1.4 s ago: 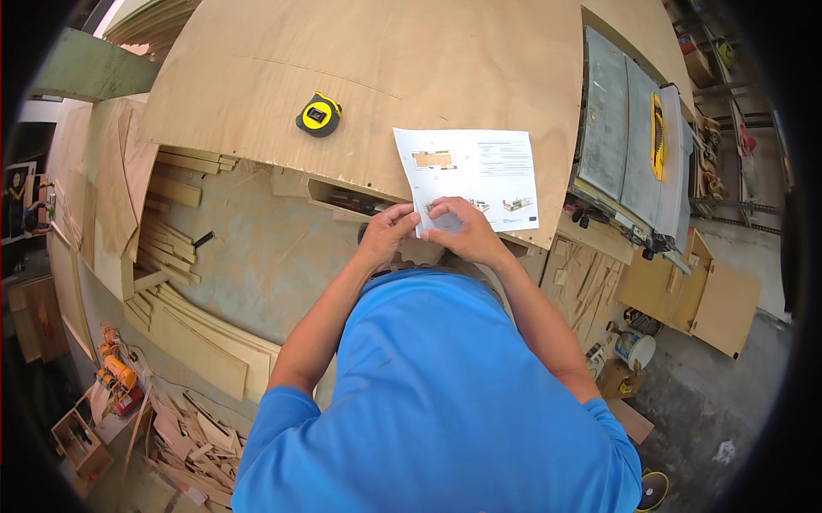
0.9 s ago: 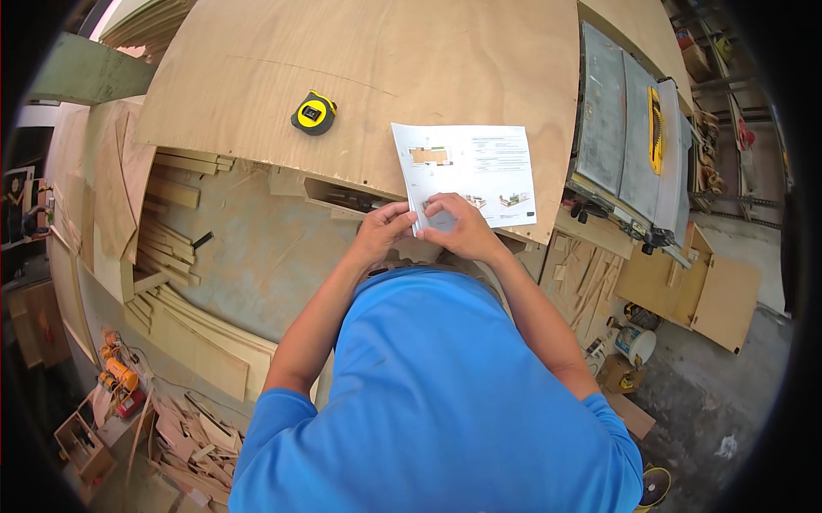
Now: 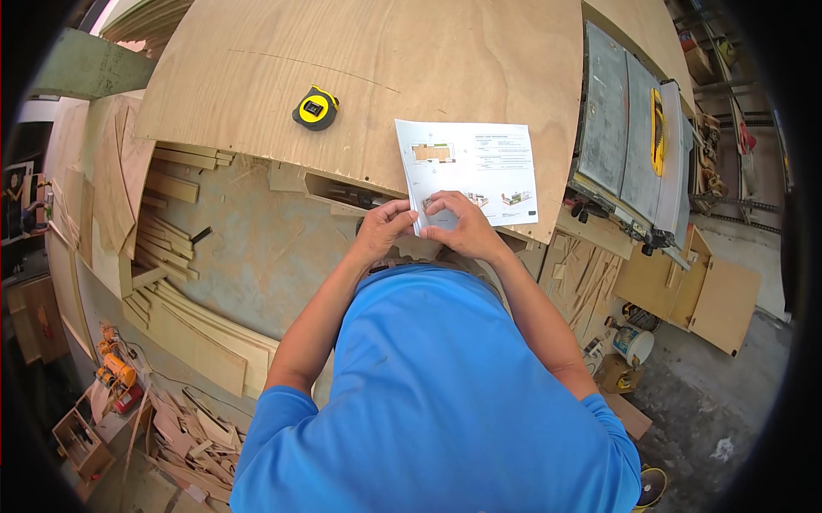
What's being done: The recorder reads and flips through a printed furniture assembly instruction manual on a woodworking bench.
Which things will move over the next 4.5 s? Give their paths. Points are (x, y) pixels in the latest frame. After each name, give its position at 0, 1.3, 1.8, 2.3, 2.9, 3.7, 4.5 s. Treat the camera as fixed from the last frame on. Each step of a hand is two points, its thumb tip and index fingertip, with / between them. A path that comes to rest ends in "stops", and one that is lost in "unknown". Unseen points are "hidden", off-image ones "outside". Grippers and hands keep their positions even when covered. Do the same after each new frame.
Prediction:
stapled white printed instruction manual: (470, 174) (464, 176) (464, 176) (460, 169) (439, 147) (440, 157) (439, 158)
left hand: (412, 213)/(418, 205) (401, 207)/(412, 211) (402, 206)/(413, 209) (403, 196)/(396, 195) (388, 157)/(368, 100) (362, 155)/(376, 138) (361, 158)/(374, 138)
right hand: (424, 235)/(432, 215) (424, 225)/(428, 220) (425, 228)/(431, 220) (429, 219)/(442, 192) (439, 221)/(459, 183) (469, 217)/(474, 188) (468, 215)/(474, 190)

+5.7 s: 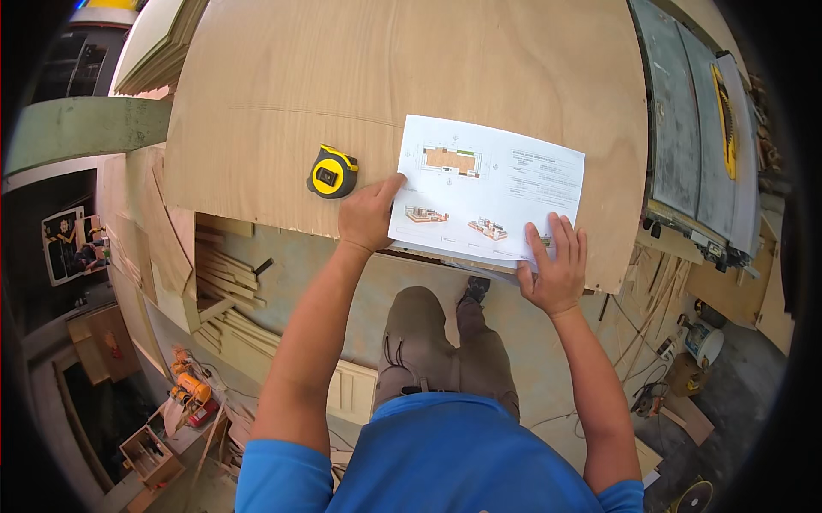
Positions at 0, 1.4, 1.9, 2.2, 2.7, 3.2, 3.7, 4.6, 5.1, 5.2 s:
stapled white printed instruction manual: (487, 192) (487, 192) (490, 189) (489, 192) (490, 197) (491, 198) (494, 198) (508, 189) stops
left hand: (400, 204)/(400, 179) (398, 202)/(398, 179) (398, 205)/(399, 181) (397, 200)/(400, 178) (400, 201)/(400, 177) (402, 206)/(404, 182) (417, 201)/(406, 170) (414, 191)/(409, 168) stops
right hand: (526, 260)/(531, 227) (528, 264)/(526, 234) (529, 262)/(529, 231) (529, 263)/(527, 232) (529, 267)/(527, 236) (528, 263)/(536, 229) (534, 255)/(537, 225) (602, 232)/(603, 220) (595, 236)/(597, 223) (594, 231)/(597, 218)

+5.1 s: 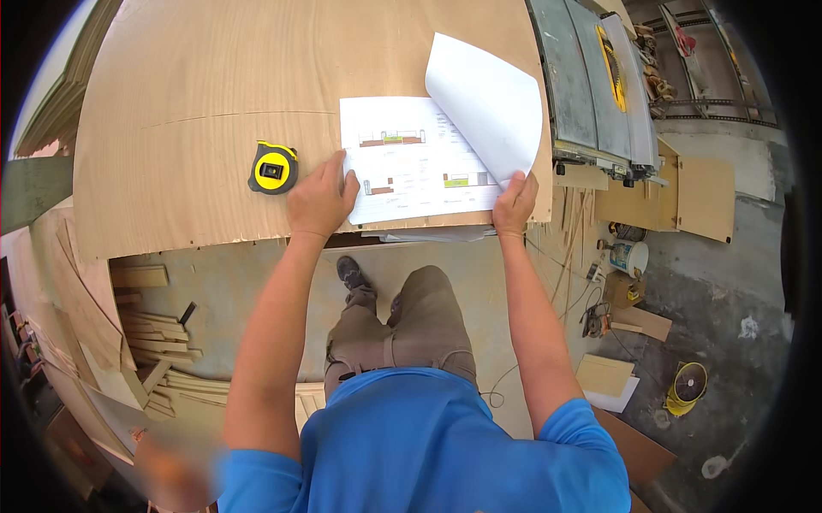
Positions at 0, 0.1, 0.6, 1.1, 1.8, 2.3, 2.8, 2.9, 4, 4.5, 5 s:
stapled white printed instruction manual: (428, 158) (425, 154) (415, 150) (417, 167) (420, 164) (406, 173) (409, 185) (409, 184) (406, 187) (407, 193) (411, 201)
left hand: (350, 172)/(340, 150) (349, 172)/(341, 151) (342, 172)/(332, 152) (357, 227)/(347, 218) (363, 238)/(369, 229) (356, 246)/(361, 241) (348, 261)/(353, 258) (348, 261)/(353, 259) (290, 232)/(268, 224) (313, 175)/(263, 143) (314, 181)/(268, 148)
right hand: (519, 173)/(516, 164) (517, 169)/(514, 159) (550, 97)/(539, 100) (467, 196)/(485, 172) (417, 241)/(413, 216) (474, 137)/(469, 142) (559, 144)/(544, 138) (554, 150)/(541, 144) (511, 154)/(515, 152) (454, 127)/(483, 103) (464, 128)/(488, 106)

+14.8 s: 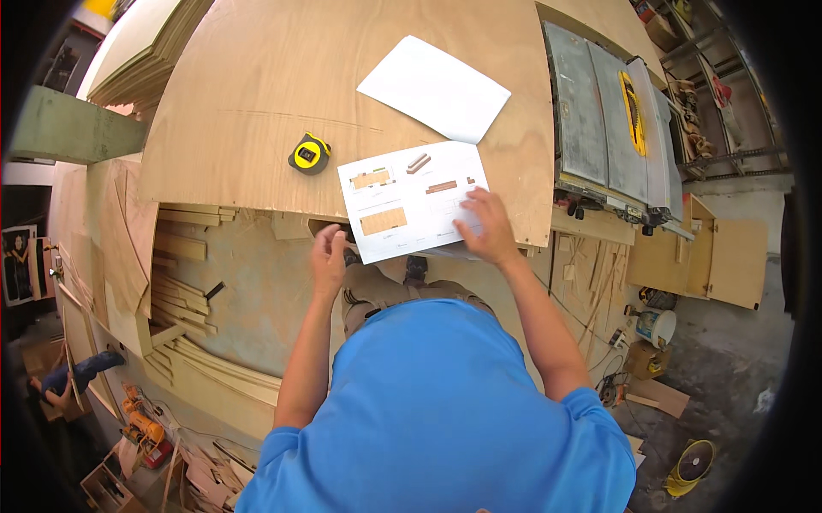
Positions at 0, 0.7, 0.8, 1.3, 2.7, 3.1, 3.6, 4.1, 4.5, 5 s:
left hand: (340, 233)/(340, 225) (357, 248)/(368, 248) (356, 248)/(366, 248) (354, 249)/(364, 248) (357, 249)/(365, 246) (356, 247)/(369, 241) (364, 243)/(367, 236) stops
right hand: (460, 221)/(468, 202) (442, 249)/(443, 222) (441, 249)/(442, 222) unknown

